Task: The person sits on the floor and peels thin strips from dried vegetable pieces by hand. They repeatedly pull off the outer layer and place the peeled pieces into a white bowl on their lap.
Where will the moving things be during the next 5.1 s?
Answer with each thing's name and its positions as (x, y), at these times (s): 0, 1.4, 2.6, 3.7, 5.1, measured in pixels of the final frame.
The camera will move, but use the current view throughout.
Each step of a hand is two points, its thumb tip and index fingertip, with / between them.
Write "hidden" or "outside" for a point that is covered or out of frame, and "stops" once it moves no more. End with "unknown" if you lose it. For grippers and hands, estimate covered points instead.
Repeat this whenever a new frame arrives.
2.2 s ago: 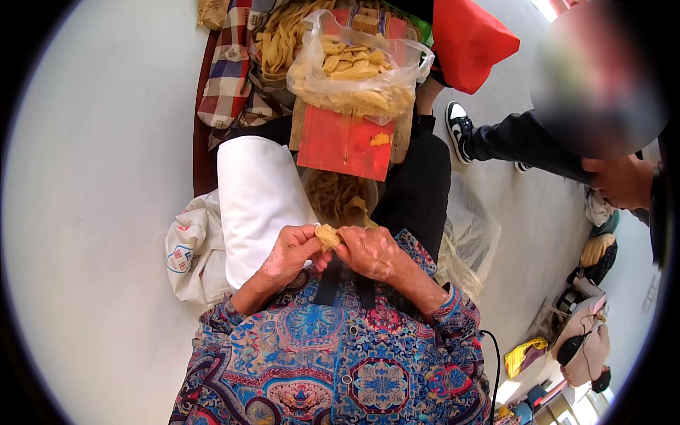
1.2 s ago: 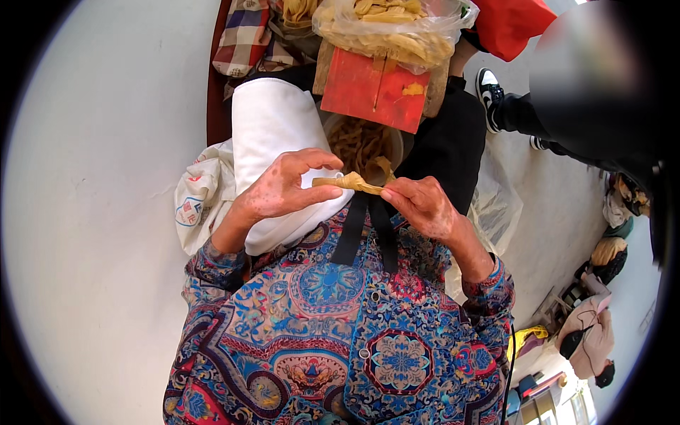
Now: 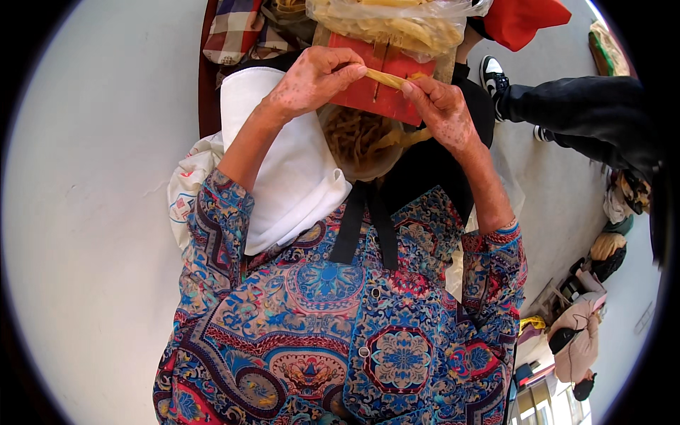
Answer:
long yellow dried strip: (387, 79) (343, 211) (258, 180) (342, 157) (345, 164)
left hand: (367, 70)/(360, 75) (327, 211)/(334, 204) (200, 172)/(224, 200) (337, 187)/(341, 179) (340, 171)/(344, 157)
right hand: (406, 87)/(413, 94) (346, 219)/(355, 216) (296, 201)/(307, 194) (345, 175)/(343, 182) (342, 189)/(350, 186)

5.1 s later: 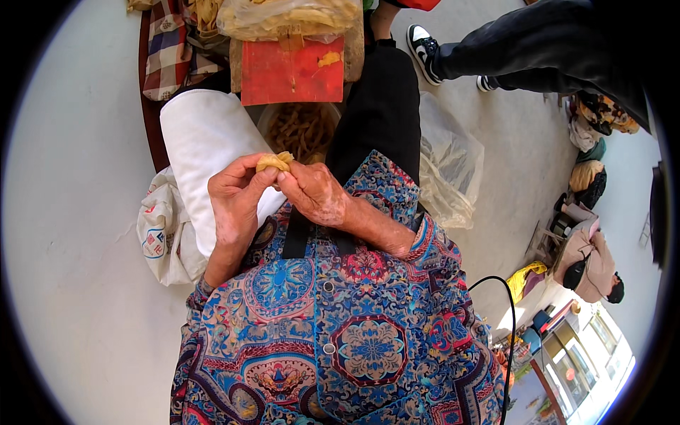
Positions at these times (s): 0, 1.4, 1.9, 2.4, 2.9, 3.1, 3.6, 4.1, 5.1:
long yellow dried strip: (275, 163) (293, 172) (299, 191) (291, 187) (311, 216) (285, 202) (287, 85) (297, 67) (300, 197)
left hand: (271, 170)/(272, 156) (287, 175)/(298, 186) (278, 198)/(283, 208) (276, 211)/(272, 183) (292, 228)/(294, 220) (260, 208)/(260, 204) (271, 87)/(271, 85) (280, 65)/(279, 68) (292, 205)/(298, 187)
right hand: (279, 187)/(286, 183) (303, 179)/(308, 170) (312, 199)/(326, 181) (319, 186)/(327, 182) (327, 216)/(336, 211) (309, 206)/(318, 199) (307, 89)/(317, 89) (311, 71)/(318, 73) (307, 203)/(315, 203)

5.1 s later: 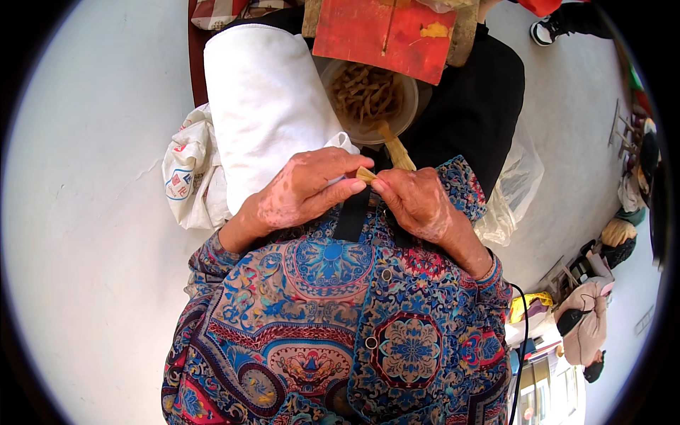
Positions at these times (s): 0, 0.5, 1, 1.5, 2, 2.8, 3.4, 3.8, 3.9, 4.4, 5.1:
long yellow dried strip: (368, 175) (323, 172) (330, 166) (320, 188) (314, 192) (400, 172) (396, 158) (402, 146) (402, 138) (413, 62) (401, 43)
left hand: (358, 184)/(368, 164) (294, 165)/(297, 165) (326, 121)/(328, 121) (356, 119)/(357, 113) (360, 103)/(364, 92) (381, 151)/(390, 135) (383, 161)/(392, 141) (378, 127)/(385, 124) (377, 120)/(385, 115) (385, 52)/(387, 42) (375, 33)/(377, 25)
right hand: (374, 185)/(381, 185) (344, 189)/(358, 183) (343, 192)/(359, 190) (330, 215)/(349, 205) (326, 218)/(346, 207) (435, 132)/(425, 139) (398, 162)/(400, 142) (397, 156)/(408, 137) (401, 147)/(411, 128) (420, 72)/(426, 59) (409, 48)/(413, 41)

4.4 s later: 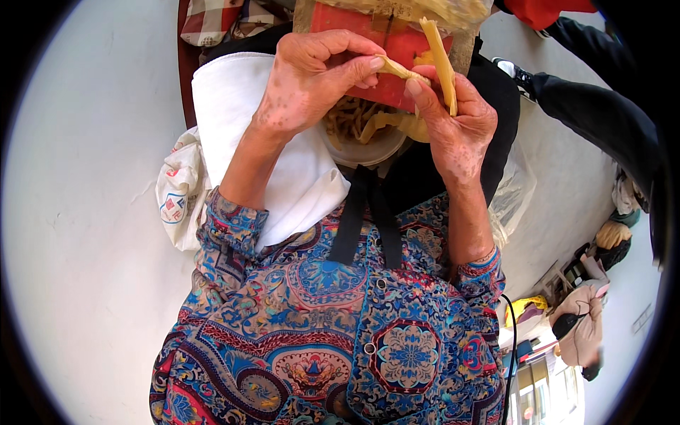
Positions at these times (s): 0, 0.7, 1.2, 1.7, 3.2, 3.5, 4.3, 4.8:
long yellow dried strip: (404, 72) (392, 54) (414, 60) (408, 82) (355, 152) (320, 163) (334, 117) (359, 109)
left hand: (377, 64)/(379, 53) (367, 45)/(369, 37) (333, 22)/(333, 15) outside (341, 166)/(319, 152) (295, 173)/(265, 169) (328, 140)/(349, 114) (347, 148)/(352, 139)
right hand: (410, 82)/(416, 69) (399, 59)/(404, 52) (414, 55)/(409, 56) (406, 80)/(394, 85) (360, 156)/(373, 162) (344, 164)/(353, 166) (342, 143)/(339, 147) (362, 124)/(349, 140)

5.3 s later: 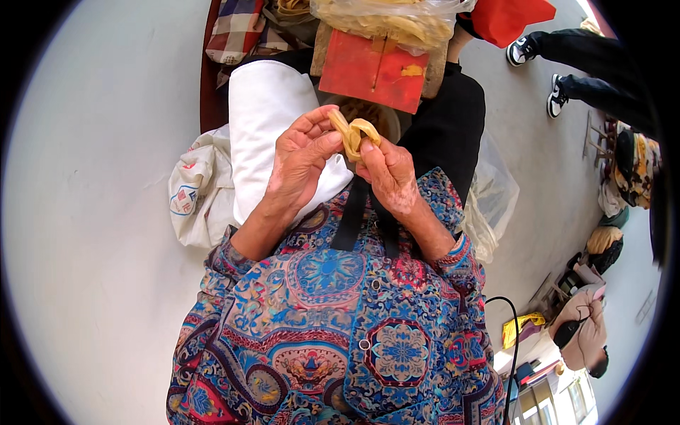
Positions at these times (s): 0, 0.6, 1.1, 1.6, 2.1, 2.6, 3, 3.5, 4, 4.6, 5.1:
long yellow dried strip: (355, 136) (358, 137) (358, 152) (357, 158) (359, 155) (354, 179) (348, 180) (352, 166) (348, 164) (346, 161) (347, 154)
left hand: (335, 134)/(337, 111) (351, 144)/(350, 129) (344, 153)/(342, 129) (353, 162)/(357, 135) (353, 157)/(363, 169) (336, 178)/(338, 195) (311, 182)/(311, 202) (286, 153)/(276, 196) (351, 176)/(354, 168) (337, 162)/(344, 167) (327, 148)/(337, 126)
right hand: (363, 142)/(352, 148) (356, 154)/(354, 155) (359, 169)/(362, 156) (359, 173)/(362, 165) (363, 167)/(373, 155) (365, 193)/(377, 174) (379, 185)/(382, 181) (381, 180)/(384, 174) (369, 190)/(374, 182) (362, 192)/(368, 187) (367, 174)/(369, 179)

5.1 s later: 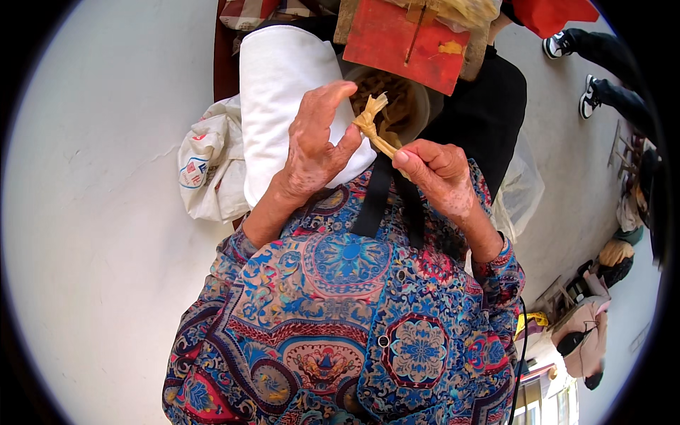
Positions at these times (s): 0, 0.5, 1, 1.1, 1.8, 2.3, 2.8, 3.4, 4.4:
long yellow dried strip: (374, 133) (396, 180) (386, 100) (395, 76) (421, 42) (416, 106) (397, 161) (392, 150) (289, 143)
left hand: (352, 124)/(364, 100) (380, 190)/(368, 179) (354, 95)/(349, 99) (369, 71)/(365, 73) (403, 28)/(397, 31) (371, 86)/(373, 73) (366, 181)/(373, 172) (345, 179)/(345, 169) (281, 166)/(305, 149)
right hand: (396, 157)/(397, 162) (410, 183)/(414, 187) (413, 109)/(417, 115) (421, 85)/(425, 93) (439, 49)/(440, 63) (426, 112)/(427, 122) (380, 185)/(382, 183) (344, 186)/(357, 182) (321, 171)/(330, 168)

